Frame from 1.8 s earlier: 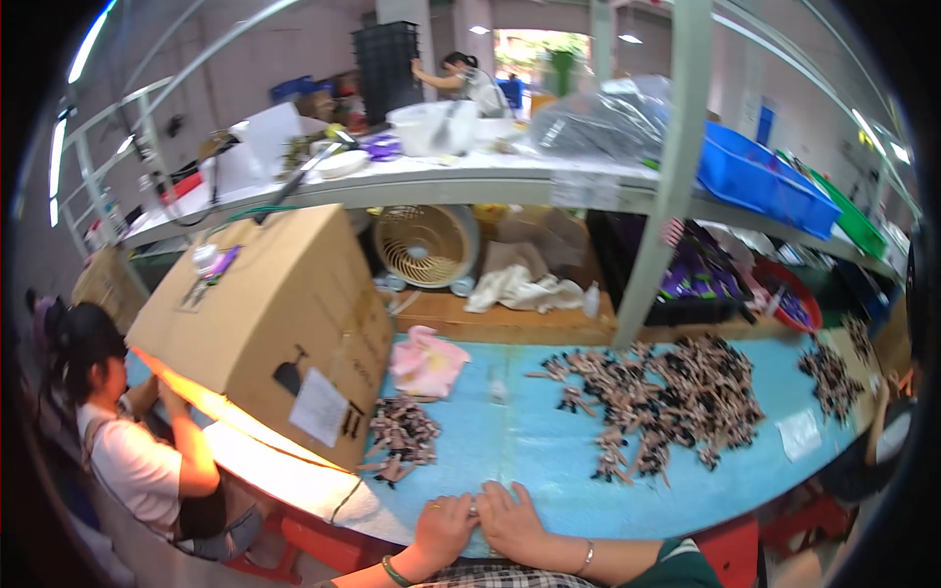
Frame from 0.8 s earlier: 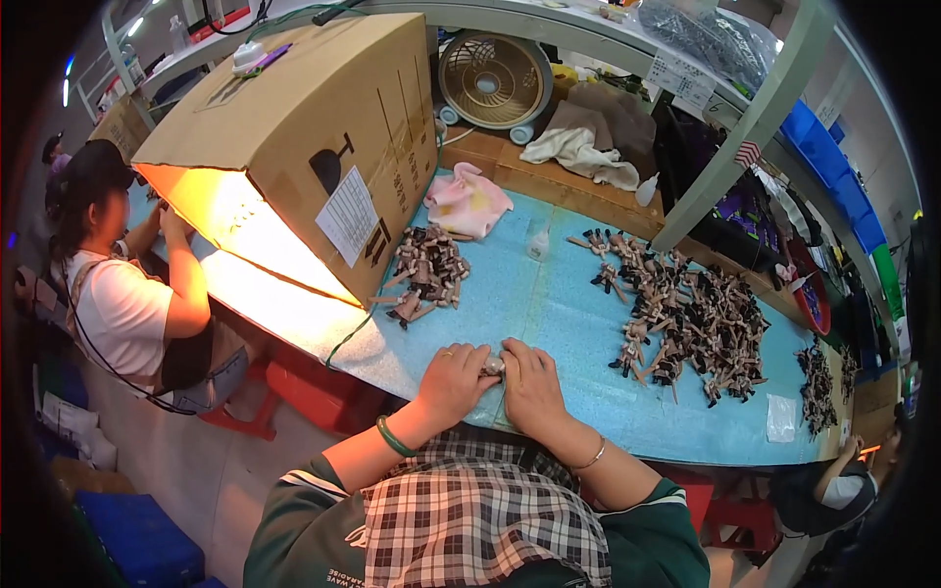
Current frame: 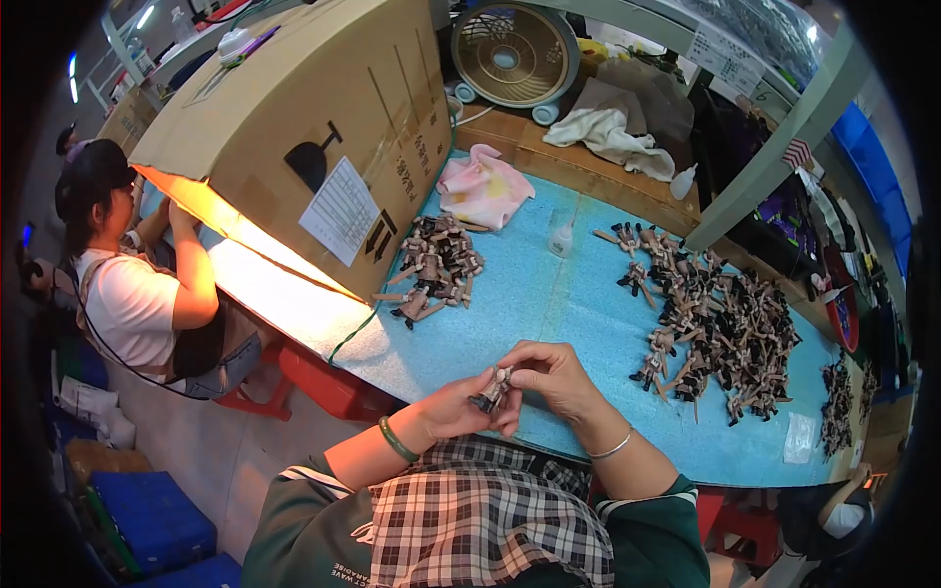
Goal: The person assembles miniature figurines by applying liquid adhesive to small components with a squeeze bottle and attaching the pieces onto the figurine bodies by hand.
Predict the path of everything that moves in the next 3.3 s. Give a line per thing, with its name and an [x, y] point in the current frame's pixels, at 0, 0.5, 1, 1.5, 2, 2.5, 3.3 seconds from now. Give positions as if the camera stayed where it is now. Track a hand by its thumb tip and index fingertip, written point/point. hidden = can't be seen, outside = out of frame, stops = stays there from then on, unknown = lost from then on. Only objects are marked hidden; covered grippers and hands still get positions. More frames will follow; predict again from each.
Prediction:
small beige and black figurine: [494, 390] [503, 381] [511, 374] hidden hidden hidden [500, 384]
left hand: [484, 364]/[514, 403] [493, 371]/[512, 398] [503, 368]/[514, 400] [506, 359]/[509, 394] [500, 359]/[523, 381] [500, 358]/[515, 388] [496, 362]/[510, 387]

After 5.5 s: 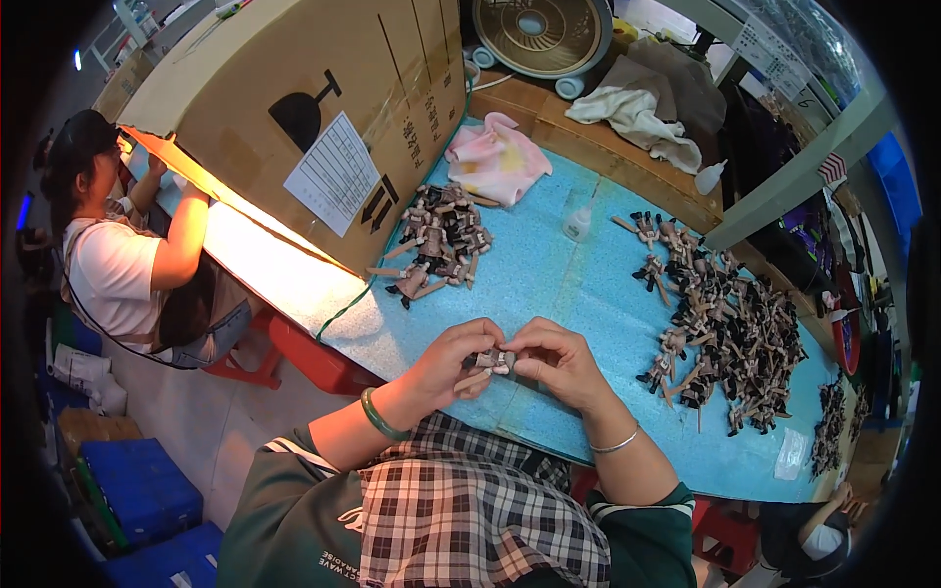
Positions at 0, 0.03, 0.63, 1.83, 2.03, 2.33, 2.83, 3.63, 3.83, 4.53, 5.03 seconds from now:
small beige and black figurine: [493, 362] [492, 362] [494, 368] [490, 361] [493, 358] [494, 359] [496, 361] [483, 364] [482, 361] [486, 348] [468, 324]
left hand: [488, 337]/[498, 344] [489, 338]/[498, 345] [489, 348]/[503, 356] [491, 338]/[500, 347] [491, 339]/[501, 346] [498, 337]/[500, 344] [505, 342]/[505, 352] [483, 342]/[495, 349] [482, 338]/[494, 347] [478, 321]/[487, 343] [457, 303]/[471, 318]
right hand: [515, 367]/[509, 346] [514, 370]/[508, 349] [509, 383]/[513, 362] [505, 371]/[508, 357] [505, 366]/[507, 356] [504, 364]/[505, 353] [503, 372]/[508, 360] [502, 375]/[503, 359] [502, 371]/[502, 355] [574, 302]/[581, 275] [570, 248]/[584, 218]

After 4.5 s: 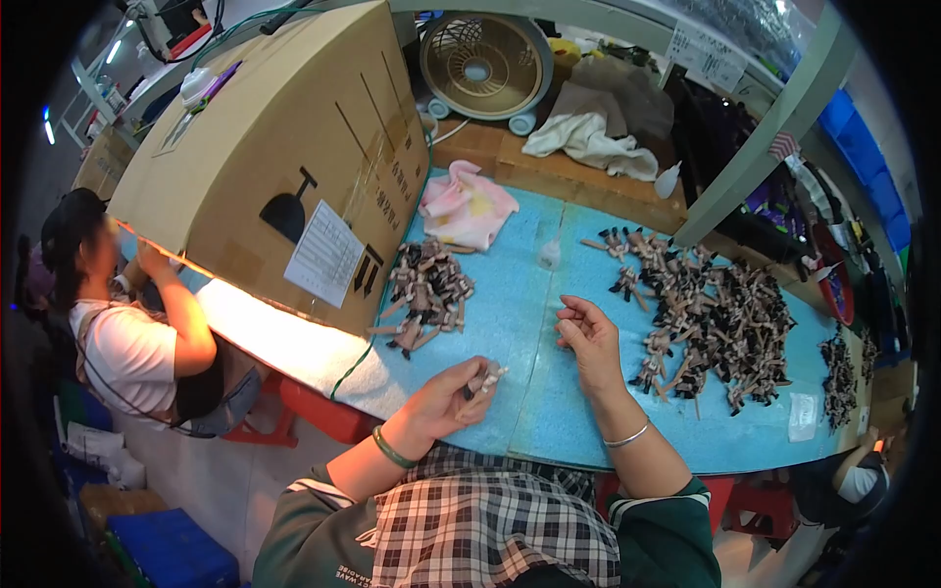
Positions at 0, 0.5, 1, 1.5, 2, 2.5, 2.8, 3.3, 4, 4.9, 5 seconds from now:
small beige and black figurine: [484, 382] [464, 364] [463, 383] [467, 392] [470, 394] [470, 395] [470, 395] [469, 394] [466, 395] [493, 414] [493, 414]
white glue squeeze bottle: [550, 254] [548, 260] [554, 410] [552, 429] [553, 429] [554, 429] [554, 428] [553, 427] [561, 297] stops
left hand: [472, 359]/[483, 378] [450, 347]/[465, 359] [458, 362]/[472, 372] [462, 370]/[477, 376] [464, 372]/[480, 379] [465, 373]/[482, 381] [465, 373]/[482, 381] [465, 373]/[481, 380] [458, 375]/[472, 381] [497, 397]/[499, 404] [497, 398]/[501, 405]
right hand: [557, 325]/[560, 299] [546, 275]/[554, 245] [545, 426]/[562, 399] [541, 445]/[559, 427] [544, 442]/[559, 427] [548, 440]/[560, 427] [548, 440]/[560, 427] [549, 438]/[561, 425] [554, 311]/[563, 283] [509, 413]/[504, 406] [510, 413]/[505, 407]

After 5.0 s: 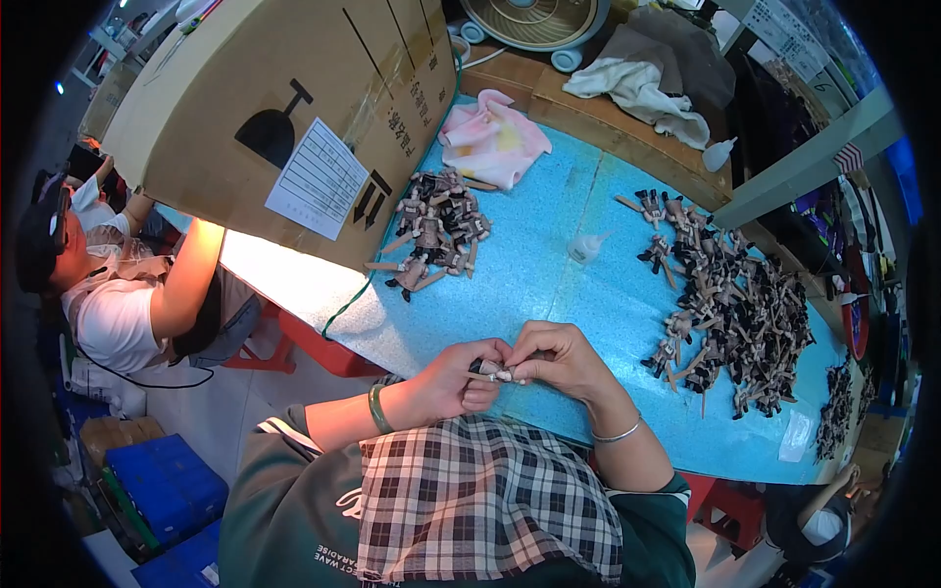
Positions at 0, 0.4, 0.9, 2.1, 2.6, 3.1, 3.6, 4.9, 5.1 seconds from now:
small beige and black figurine: [494, 372] [495, 374] [495, 376] [498, 379] [498, 383] [500, 379] [500, 378] [519, 363] [525, 358]
left hand: [501, 355]/[504, 363] [499, 355]/[505, 365] [498, 355]/[505, 366] [499, 356]/[511, 367] [502, 359]/[510, 371] [505, 356]/[511, 369] [503, 363]/[512, 367] [506, 358]/[512, 343] [507, 367]/[513, 350]
right hand: [512, 375]/[508, 367] [511, 377]/[511, 371] [510, 381]/[511, 372] [513, 384]/[512, 376] [513, 388]/[513, 380] [517, 385]/[515, 377] [522, 385]/[515, 373] [527, 371]/[515, 353] [530, 371]/[517, 347]

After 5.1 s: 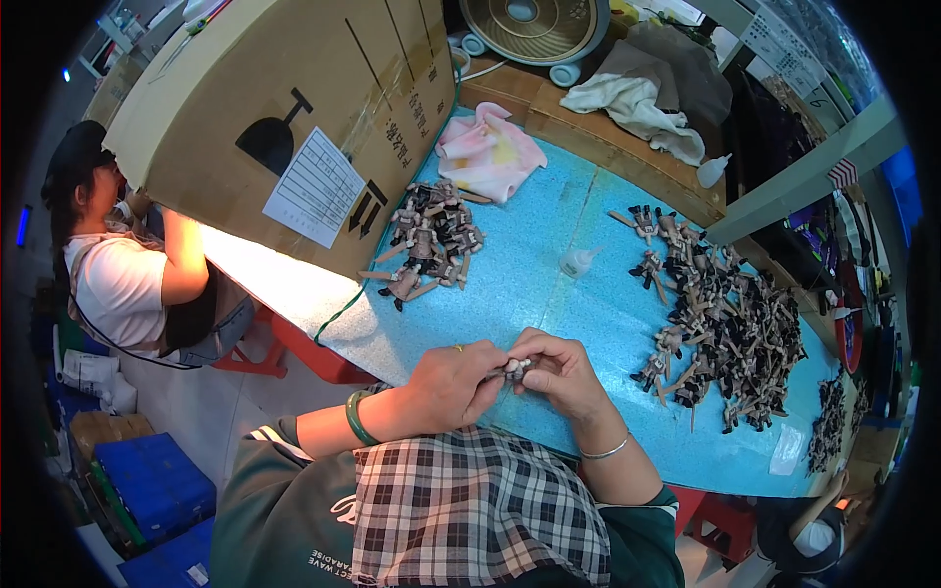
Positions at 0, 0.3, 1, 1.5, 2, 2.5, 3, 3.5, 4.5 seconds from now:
small beige and black figurine: [515, 369] [518, 373] [514, 377] [460, 252] [451, 216] hidden hidden hidden hidden
white glue squeeze bottle: [576, 263] [576, 263] [576, 263] [576, 263] [576, 263] [576, 263] [582, 259] [572, 380] [558, 429]
small beige and black figurine: hidden hidden hidden hidden hidden [549, 346] [482, 332] [495, 333] [492, 347]
small beige and black figurine: hidden hidden hidden hidden hidden [624, 388] hidden hidden [606, 377]
left hand: [497, 377]/[503, 361] [504, 387]/[506, 368] [499, 389]/[502, 381] [469, 271]/[466, 258] [440, 234]/[443, 220] [534, 374]/[548, 327] [500, 347]/[495, 328] [501, 351]/[510, 324] [496, 361]/[498, 339]
right hand: [519, 382]/[506, 358] [521, 381]/[510, 359] [513, 390]/[508, 369] [527, 343]/[532, 314] [625, 349]/[642, 330] [544, 359]/[551, 334] [576, 274]/[585, 247] [558, 389]/[579, 359] [545, 428]/[564, 416]

